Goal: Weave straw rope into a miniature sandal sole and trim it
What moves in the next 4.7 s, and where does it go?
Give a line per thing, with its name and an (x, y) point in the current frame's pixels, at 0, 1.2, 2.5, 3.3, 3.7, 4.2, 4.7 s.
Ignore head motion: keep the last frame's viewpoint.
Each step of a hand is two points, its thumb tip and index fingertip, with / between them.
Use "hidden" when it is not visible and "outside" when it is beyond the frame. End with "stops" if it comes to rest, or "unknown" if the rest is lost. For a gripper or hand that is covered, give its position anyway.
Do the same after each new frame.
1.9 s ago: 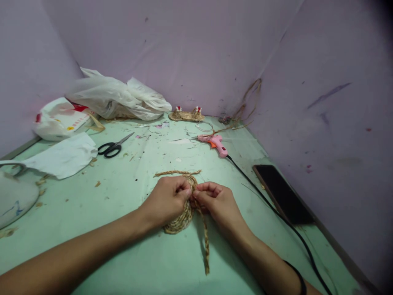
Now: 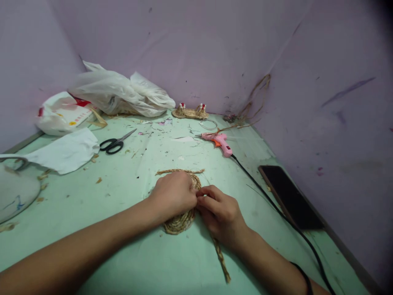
braided straw rope: (217, 244) (204, 242) (206, 239) stops
left hand: (193, 194)/(187, 202) (192, 201)/(188, 210) (188, 194)/(190, 198) (205, 186)/(203, 191) (196, 179)/(194, 183) (203, 195)/(205, 200) (202, 183)/(201, 185)
right hand: (203, 203)/(193, 206) (195, 199)/(195, 201) (194, 198)/(202, 198) (192, 197)/(202, 193) (194, 194)/(202, 193) (198, 194)/(200, 202) (196, 193)/(200, 193)

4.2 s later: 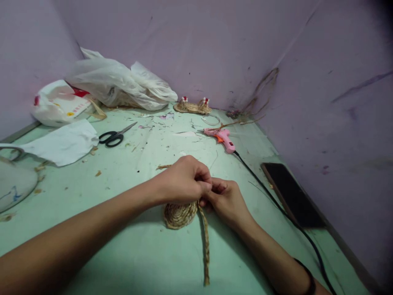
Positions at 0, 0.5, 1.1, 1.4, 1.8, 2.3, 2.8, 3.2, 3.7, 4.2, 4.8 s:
braided straw rope: (206, 235) (207, 234) (206, 234) (206, 234) (207, 234) (207, 235) (209, 234) (209, 231) (217, 236) (213, 237) (216, 227)
left hand: (205, 190)/(208, 196) (205, 179)/(203, 181) (200, 175)/(201, 179) (177, 146)/(174, 139) (188, 182)/(185, 189) (199, 192)/(205, 186) (198, 191)/(200, 199) (198, 190)/(198, 193) (203, 194)/(205, 190) (209, 196)/(209, 198) (213, 186)/(206, 185)
right hand: (200, 190)/(202, 197) (198, 189)/(201, 189) (200, 188)/(209, 182) (197, 186)/(208, 182) (198, 187)/(207, 183) (199, 186)/(209, 184) (206, 182)/(216, 183) (211, 183)/(219, 184) (216, 182)/(224, 183) (219, 182)/(224, 183) (208, 191)/(205, 197)

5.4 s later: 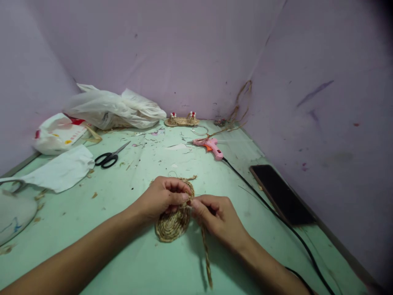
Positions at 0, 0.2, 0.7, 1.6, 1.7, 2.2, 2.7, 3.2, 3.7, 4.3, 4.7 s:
braided straw rope: (205, 244) (202, 242) (195, 253) (197, 251) (196, 251) (196, 253) (194, 251) (189, 253) (189, 251) (188, 249) (187, 248)
left hand: (191, 197)/(190, 196) (190, 200)/(192, 197) (188, 204)/(185, 208) (177, 199)/(177, 198) (178, 199)/(177, 198) (179, 198)/(178, 197) (178, 198)/(178, 198) (172, 199)/(172, 199) (194, 181)/(200, 179) (176, 206)/(186, 210) (175, 208)/(178, 214)
right hand: (190, 204)/(191, 218) (187, 202)/(191, 207) (180, 216)/(185, 222) (183, 213)/(188, 212) (183, 213)/(188, 212) (184, 215)/(175, 211) (181, 215)/(177, 216) (177, 206)/(182, 206) (180, 209)/(187, 213) stops

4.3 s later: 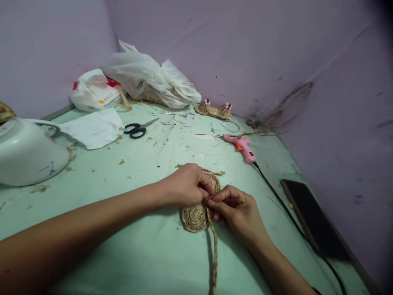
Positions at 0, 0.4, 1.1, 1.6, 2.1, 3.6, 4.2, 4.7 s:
braided straw rope: (216, 243) (214, 243) (214, 247) (215, 249) (212, 248) (211, 248) (213, 252) (214, 249)
left hand: (206, 197)/(215, 204) (204, 198)/(207, 205) (203, 195)/(204, 199) (205, 197)/(208, 203) (205, 192)/(212, 195) (204, 195)/(208, 200) (200, 193)/(205, 201) (196, 196)/(197, 202)
right hand: (207, 200)/(216, 204) (207, 201)/(214, 204) (208, 199)/(218, 201) (211, 199)/(222, 201) (211, 199)/(219, 202) (215, 200)/(216, 206) (217, 205)/(218, 209) (222, 207)/(225, 217)

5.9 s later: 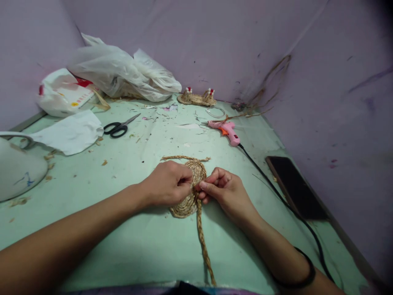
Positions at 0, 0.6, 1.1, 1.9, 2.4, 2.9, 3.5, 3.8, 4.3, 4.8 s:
left hand: (186, 184)/(182, 191) (194, 184)/(196, 190) (195, 187)/(190, 189) (198, 181)/(211, 170) (191, 188)/(189, 191) unknown
right hand: (198, 184)/(211, 185) (199, 183)/(212, 184) (198, 184)/(213, 185) (196, 191)/(201, 191) (197, 189)/(203, 191) (196, 189)/(201, 190) stops

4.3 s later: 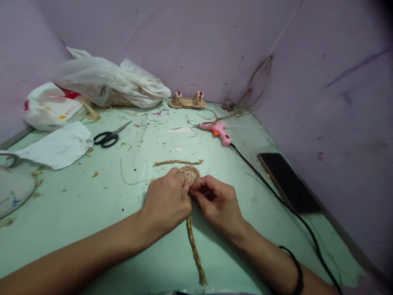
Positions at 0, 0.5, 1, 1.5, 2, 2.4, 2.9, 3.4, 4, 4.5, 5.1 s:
braided straw rope: (191, 235) (192, 242) (191, 239) (191, 240) (192, 241) (190, 240) stops
right hand: (194, 191)/(192, 192) (195, 188)/(192, 193) (196, 188)/(193, 189) (198, 196)/(195, 198) (198, 199)/(196, 195) (197, 193)/(195, 195) (196, 187)/(193, 189) (201, 192)/(197, 190) (197, 196)/(194, 193) stops

